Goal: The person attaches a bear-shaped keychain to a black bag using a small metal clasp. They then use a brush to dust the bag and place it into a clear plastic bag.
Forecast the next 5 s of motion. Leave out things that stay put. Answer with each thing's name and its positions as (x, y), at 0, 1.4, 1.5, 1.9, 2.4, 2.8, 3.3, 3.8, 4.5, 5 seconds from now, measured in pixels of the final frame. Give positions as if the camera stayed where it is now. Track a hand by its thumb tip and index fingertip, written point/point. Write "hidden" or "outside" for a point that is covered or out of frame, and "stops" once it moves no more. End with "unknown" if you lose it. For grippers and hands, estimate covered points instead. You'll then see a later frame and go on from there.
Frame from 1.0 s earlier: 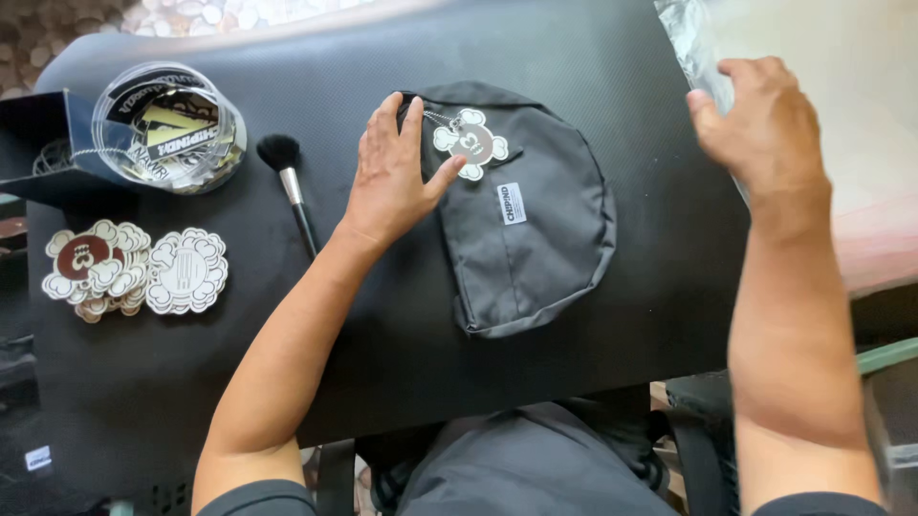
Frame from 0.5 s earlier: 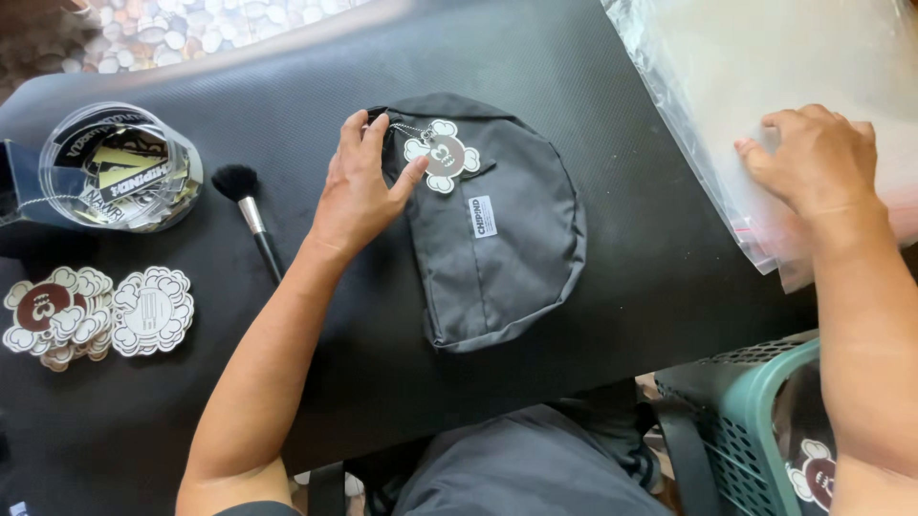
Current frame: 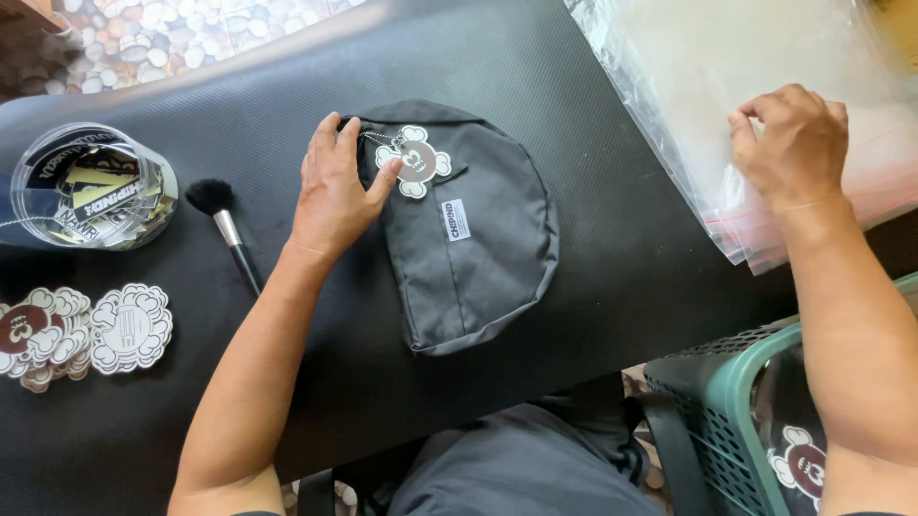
black pouch bag with bear-shaped tag: (465, 226) (478, 237) (493, 221) (565, 206) (564, 204) (573, 206) (574, 198) (557, 211) (520, 247) (507, 257)
clear plastic bag with red strip: (749, 107) (327, 110) (326, 119) (345, 150) (340, 146) (330, 144) (334, 121) (355, 121) (397, 97) (414, 114)
left hand: (396, 164)/(354, 123) (286, 152)/(285, 155) (283, 160)/(282, 161) (324, 220)/(279, 227) (404, 254)/(384, 240) (377, 214)/(368, 223) (410, 169)/(399, 172) (456, 127)/(446, 133) (463, 145)/(456, 156) (457, 199)/(464, 191)
right hand: (737, 117)/(744, 118) (497, 157)/(507, 129) (527, 156)/(536, 135) (631, 162)/(640, 128) (607, 149)/(614, 121) (627, 159)/(628, 126) (635, 154)/(648, 116) (610, 164)/(617, 130) (550, 178)/(543, 148) (565, 224)/(579, 172)

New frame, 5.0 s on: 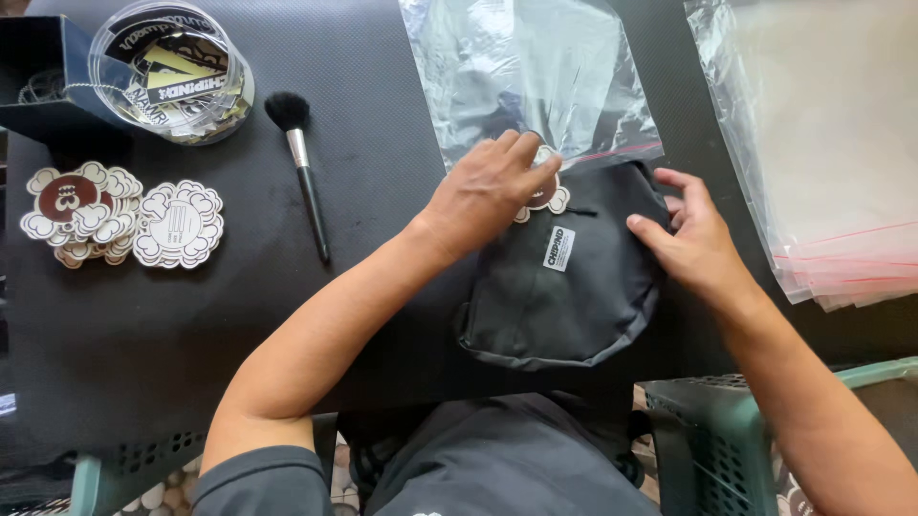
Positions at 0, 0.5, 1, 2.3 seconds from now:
black pouch bag with bear-shaped tag: (565, 244) (551, 234) (530, 213) (487, 111)
clear plastic bag with red strip: (528, 75) (525, 76) (487, 78) (476, 87)
left hand: (543, 172)/(554, 165) (476, 190)/(480, 176) (439, 205)/(446, 192) (422, 210)/(437, 199)
right hand: (634, 225)/(659, 176) (641, 238)/(664, 191) (609, 230)/(648, 187) (549, 213)/(561, 159)

